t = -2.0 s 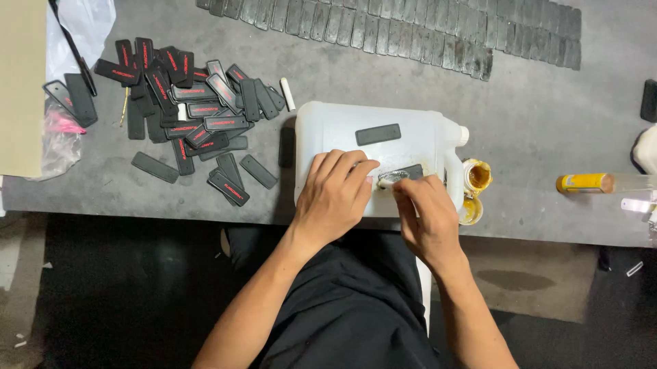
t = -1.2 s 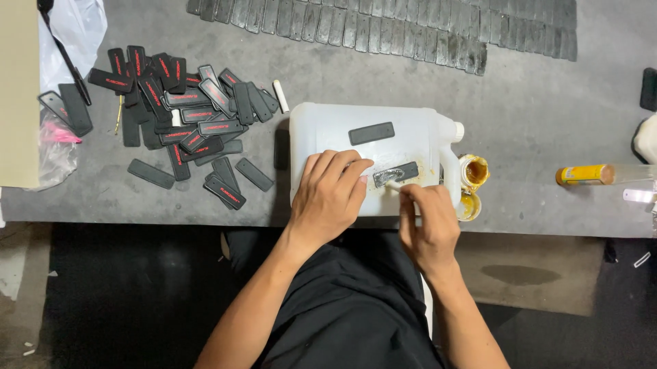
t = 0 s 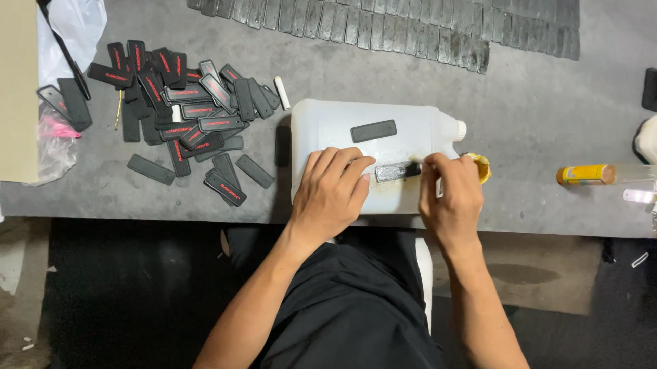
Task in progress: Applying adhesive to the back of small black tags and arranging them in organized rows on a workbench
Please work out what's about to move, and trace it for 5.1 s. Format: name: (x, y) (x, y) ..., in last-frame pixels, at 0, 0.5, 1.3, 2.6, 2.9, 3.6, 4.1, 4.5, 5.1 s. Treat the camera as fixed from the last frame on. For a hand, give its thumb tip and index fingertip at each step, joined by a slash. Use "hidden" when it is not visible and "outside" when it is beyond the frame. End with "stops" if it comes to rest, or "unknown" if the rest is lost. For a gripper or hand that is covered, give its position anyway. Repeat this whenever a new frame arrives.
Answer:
white glue applicator stick: (423, 164) (427, 161) (424, 169) (419, 177) (405, 183) (427, 163) (395, 181) (407, 176) (390, 181)
right hand: (432, 162)/(426, 159) (441, 164)/(435, 161) (438, 171)/(432, 170) (429, 181)/(425, 178) (410, 189)/(406, 187) (436, 164)/(432, 163) (400, 187)/(398, 185) (411, 181)/(407, 179) (396, 187)/(391, 185)

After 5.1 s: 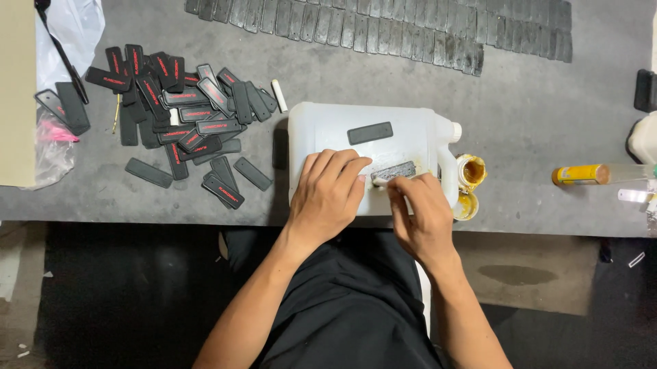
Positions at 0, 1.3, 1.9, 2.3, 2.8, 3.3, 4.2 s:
black rectangular tag: (393, 173) (393, 173) (398, 178) (403, 181) (404, 182) (414, 199) (495, 70)
left hand: (362, 174)/(369, 162) (372, 178)/(378, 164) (380, 191)/(386, 177) (386, 198)/(393, 186) (382, 187)/(390, 184) (396, 209)/(407, 200) (390, 159)/(394, 156)
right hand: (393, 188)/(388, 186) (490, 201)/(490, 195) (438, 182)/(437, 168) (392, 218)/(385, 206) (402, 212)/(384, 199) (418, 207)/(407, 205) (499, 73)/(499, 78)

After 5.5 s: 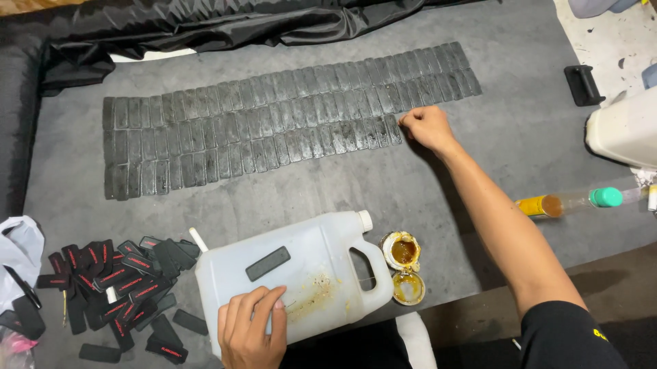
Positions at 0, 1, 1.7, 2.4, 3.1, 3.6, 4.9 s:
black rectangular tag: (393, 129) (389, 130) (381, 138) stops
black rectangular tag: (268, 263) (268, 263) (268, 263) (298, 291) stops
white glue applicator stick: hidden hidden hidden hidden (452, 258) (416, 249) (411, 257)
left hand: (274, 297)/(282, 289) (266, 311)/(279, 299) (265, 314)/(273, 300) (291, 315)/(284, 297) (268, 320)/(267, 298) (268, 322)/(268, 301) (268, 325)/(266, 304)
right hand: (404, 120)/(403, 131) (403, 127)/(399, 125) (379, 125)/(374, 118) (428, 281)/(421, 269) (450, 262)/(448, 255) (415, 253)/(414, 249) (409, 255)/(411, 252)

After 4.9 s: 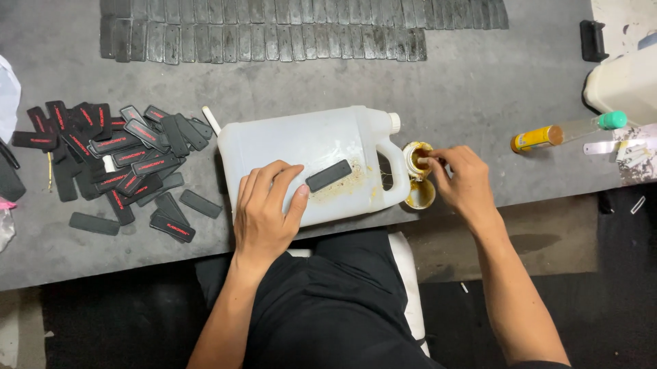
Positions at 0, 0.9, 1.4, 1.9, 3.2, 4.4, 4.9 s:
white glue applicator stick: (429, 160) (497, 156) (379, 175) (336, 170) (316, 173) (319, 178) (346, 162)
left hand: (305, 186)/(301, 170) (301, 187)/(298, 170) (299, 188)/(302, 171) (289, 182)/(295, 166) (276, 181)/(288, 165) stops
right hand: (427, 158)/(431, 155) (520, 155)/(516, 149) (388, 175)/(390, 166) (340, 173)/(339, 168) (325, 177)/(318, 174) (326, 179)/(320, 179) (354, 162)/(352, 160)

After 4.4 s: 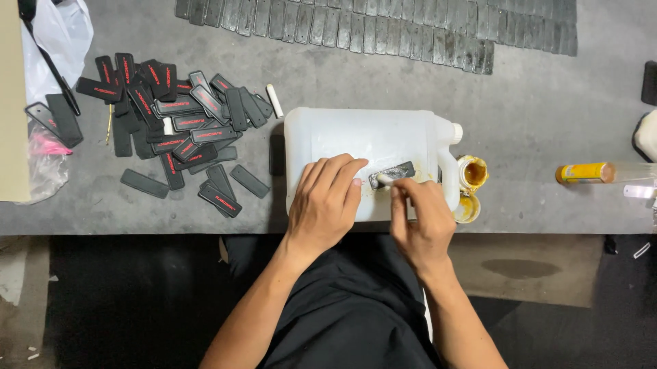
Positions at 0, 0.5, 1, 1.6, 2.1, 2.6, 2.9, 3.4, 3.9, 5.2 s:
black rectangular tag: (391, 174) (391, 174) (391, 174) (391, 174) (405, 165) (405, 167) (420, 139) (419, 140) (419, 147) (419, 147)
white glue applicator stick: (391, 180) (418, 168) (426, 161) (420, 168) (413, 181) (412, 178) (418, 162) (440, 125) (421, 175) (425, 194)
right hand: (398, 183)/(392, 182) (425, 170)/(425, 167) (438, 159)/(434, 158) (427, 169)/(426, 167) (424, 179)/(421, 180) (425, 176)/(423, 176) (427, 163)/(424, 162) (455, 128)/(453, 126) (435, 173)/(430, 170) (431, 208)/(433, 203)

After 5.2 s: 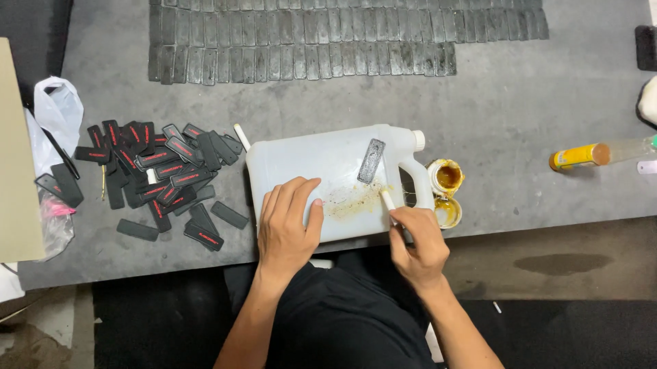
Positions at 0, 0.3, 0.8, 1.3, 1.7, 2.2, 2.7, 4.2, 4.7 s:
black rectangular tag: (372, 161) (372, 161) (372, 161) (368, 168) (358, 183) (360, 182) (412, 147) (462, 66) (467, 65)
left hand: (316, 199)/(319, 182) (316, 200)/(319, 183) (324, 210)/(323, 189) (331, 219)/(334, 200) (334, 221)/(337, 203) (331, 216)/(331, 193) (331, 208)/(326, 179) (326, 200)/(322, 179) (337, 195)/(329, 173)
right hand: (393, 220)/(391, 214) (404, 224)/(388, 215) (396, 152)/(385, 136) (397, 155)/(380, 147) (380, 167)/(368, 156) (373, 166)/(371, 155) (432, 133)/(438, 122) (486, 43)/(468, 46) (494, 72)/(485, 57)

